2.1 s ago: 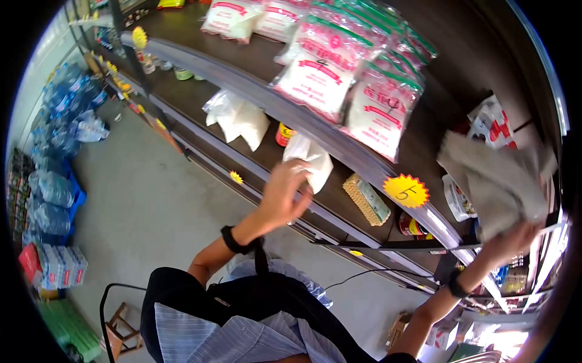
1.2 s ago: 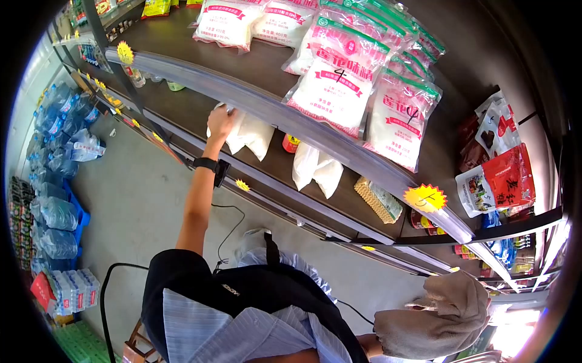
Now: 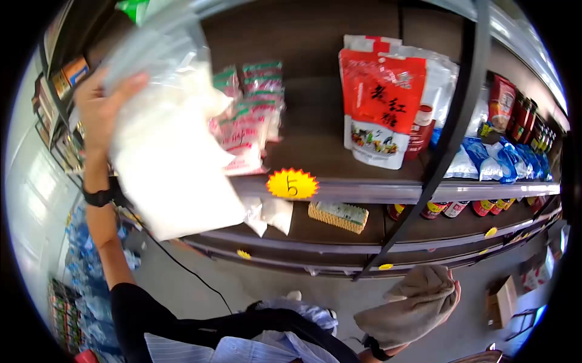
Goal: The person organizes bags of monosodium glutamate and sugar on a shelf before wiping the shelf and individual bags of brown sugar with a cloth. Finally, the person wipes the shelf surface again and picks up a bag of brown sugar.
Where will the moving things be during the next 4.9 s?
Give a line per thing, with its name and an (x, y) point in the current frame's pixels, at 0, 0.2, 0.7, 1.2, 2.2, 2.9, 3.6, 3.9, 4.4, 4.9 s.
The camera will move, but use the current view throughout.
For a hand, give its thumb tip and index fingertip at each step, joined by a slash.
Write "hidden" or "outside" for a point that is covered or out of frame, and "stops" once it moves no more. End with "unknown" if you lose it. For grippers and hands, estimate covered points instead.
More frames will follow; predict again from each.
gray-beige cleaning cloth: (414, 307) (415, 323) (411, 343) hidden hidden hidden hidden (354, 302) (368, 315) (380, 331)
bunch of clear zip bags of white sugar: (173, 145) (255, 112) (313, 103) (310, 104) (310, 103) (310, 103) (310, 103) (310, 103) (310, 103) hidden
bunch of clear zip bags of white sugar: (269, 215) (269, 215) (269, 215) (269, 215) (269, 215) (270, 218) (267, 222) (231, 246) (223, 161) (302, 106)
left hand: (141, 71)/(138, 65) (242, 37)/(221, 45) (316, 63)/(300, 57) (294, 130)/(332, 109) (241, 208)/(222, 205) (253, 202)/(252, 195) (257, 212)/(260, 204) (219, 240)/(205, 233) (188, 101)/(179, 93) (299, 58)/(282, 50)
right hand: (445, 299)/(453, 286) (447, 314)/(454, 301) (442, 337)/(450, 326) unknown

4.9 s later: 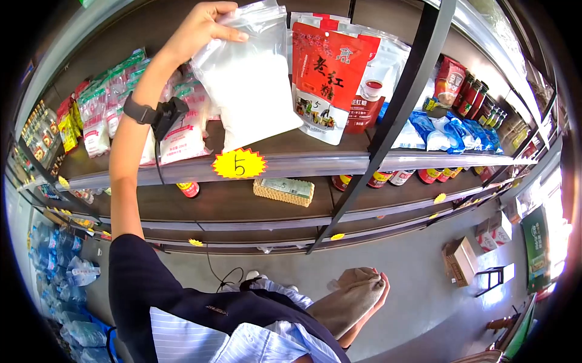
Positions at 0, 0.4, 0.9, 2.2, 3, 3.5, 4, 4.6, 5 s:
gray-beige cleaning cloth: (350, 299) (345, 292) (307, 251) (291, 186) (284, 189) (270, 172) (301, 192) (328, 248) (300, 244)
bunch of clear zip bags of white sugar: hidden hidden hidden (238, 83) (315, 98) stops
bunch of clear zip bags of white sugar: (247, 82) (255, 106) (253, 112) (259, 101) (259, 99) (271, 73) (240, 105) stops
left hand: (246, 33)/(230, 25) (258, 63)/(251, 49) (254, 68)/(241, 53) (223, 50)/(223, 46) (200, 106)/(208, 86) (242, 96)/(229, 77) (220, 121)/(215, 100) (288, 225)/(276, 152) (300, 248)/(296, 222)
right hand: (375, 279)/(382, 270) (370, 271)/(376, 263) (308, 232)/(315, 207) (263, 156)/(271, 117) (273, 147)/(275, 112) (269, 129)/(282, 90) (300, 155)/(299, 129) (351, 235)/(348, 216) (365, 201)/(369, 186)

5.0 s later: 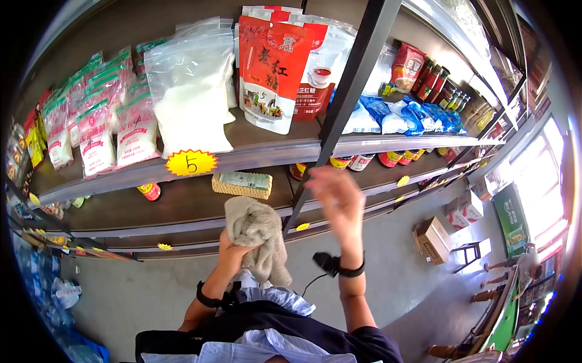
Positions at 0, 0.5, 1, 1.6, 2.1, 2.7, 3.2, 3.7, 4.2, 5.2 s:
gray-beige cleaning cloth: (257, 236) (261, 212) (348, 184) (419, 174) (425, 150) (408, 167) (374, 163) (364, 206) (338, 201) (407, 174)
white and maroon brown sugar pouch: (323, 73) (323, 70) (426, 103) (443, 150) (412, 190) (412, 201) (407, 196) (403, 198) (396, 197) (409, 215)
left hand: (258, 240)/(251, 214) (256, 223)/(252, 191) (349, 200)/(328, 173) (427, 187)/(432, 173) (428, 162)/(443, 146) (418, 177)/(408, 150) (386, 132)/(363, 121) (375, 207)/(338, 184) (332, 186)/(317, 179) (414, 187)/(418, 160)
right hand: (316, 187)/(319, 171) (324, 69)/(328, 70) (432, 106)/(420, 97) (444, 163)/(431, 148) (411, 168)/(399, 159) (407, 181)/(390, 178) (406, 181)/(393, 178) (404, 182)/(389, 177) (399, 176)/(383, 174) (413, 178)/(398, 171)

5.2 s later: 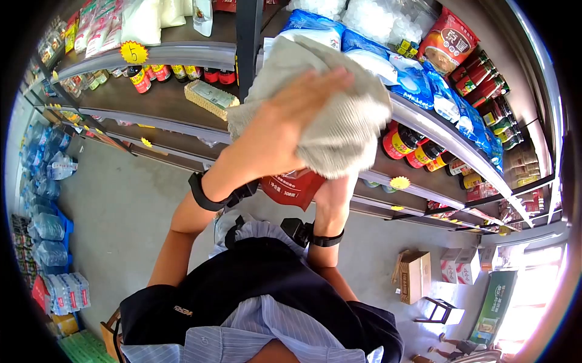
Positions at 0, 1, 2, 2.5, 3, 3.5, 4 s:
gray-beige cleaning cloth: (318, 109) (313, 129) (297, 157) (214, 177) (200, 163) (244, 194) (211, 173)
white and maroon brown sugar pouch: (293, 181) (301, 93) (306, 99) (285, 135) (252, 150) (328, 79) (401, 43)
left hand: (334, 144)/(349, 91) (327, 112)/(311, 78) (319, 187)/(322, 178) (236, 160)/(235, 156) (225, 144)/(225, 142) (257, 192)/(255, 175) (208, 159)/(218, 146)
right hand: (354, 138)/(336, 119) (354, 118)/(325, 103) (362, 133)/(334, 113) (343, 118)/(319, 109) (298, 123)/(280, 121) (399, 91)/(381, 77) (449, 60)/(453, 56)

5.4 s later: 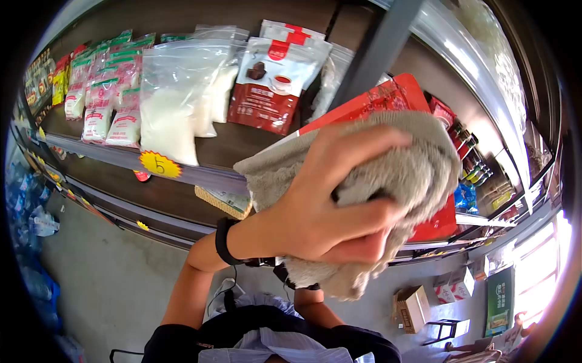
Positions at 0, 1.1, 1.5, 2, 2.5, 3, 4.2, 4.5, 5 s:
gray-beige cleaning cloth: (364, 186) (326, 234) (325, 282) (270, 264) (248, 252) (241, 247) (427, 272) (394, 294) (396, 250)
bright red brown sugar pouch: (400, 136) (343, 255) (389, 220) (410, 141) (410, 144) stops
white and maroon brown sugar pouch: (273, 84) (273, 84) (273, 84) (273, 84) (273, 84) (275, 83) (461, 242) (438, 240) (383, 261)
left hand: (376, 231)/(379, 217) (347, 256)/(342, 237) (338, 274)/(339, 256) (271, 257)/(276, 239) (247, 233)/(262, 232) (243, 238)/(254, 241) (439, 269)/(440, 257) (407, 302)/(404, 287) (410, 250)/(413, 234)
right hand: (339, 208)/(336, 190) (373, 261)/(364, 253) (425, 233)/(417, 230) (432, 142)/(435, 139) (311, 105)/(309, 95) (291, 86)/(287, 87) (438, 278)/(432, 257) (433, 268)/(425, 250) (400, 261)/(388, 249)

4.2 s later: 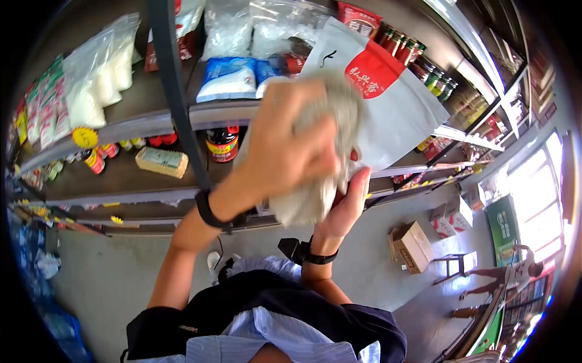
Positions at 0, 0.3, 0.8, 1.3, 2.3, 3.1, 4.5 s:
gray-beige cleaning cloth: (309, 150) (291, 201) (254, 130) (267, 247) (190, 225) (118, 205) (127, 196)
white and maroon brown sugar pouch: (373, 104) (339, 115) (274, 162) (285, 148) (221, 172) (335, 59) hidden
white and maroon brown sugar pouch: (177, 36) (177, 36) (177, 36) (177, 36) (177, 36) (177, 36) (275, 21)
left hand: (333, 144)/(322, 121) (321, 215)/(306, 190) (281, 128)/(274, 104) (283, 257)/(274, 244) (225, 213)/(232, 197) (128, 184)/(132, 182) (128, 200)/(112, 184)
right hand: (363, 172)/(347, 144) (358, 162)/(340, 141) (307, 162)/(288, 150) (317, 154)/(297, 144) (267, 162)/(257, 157) (350, 44)/(357, 49) (269, 22)/(274, 14)

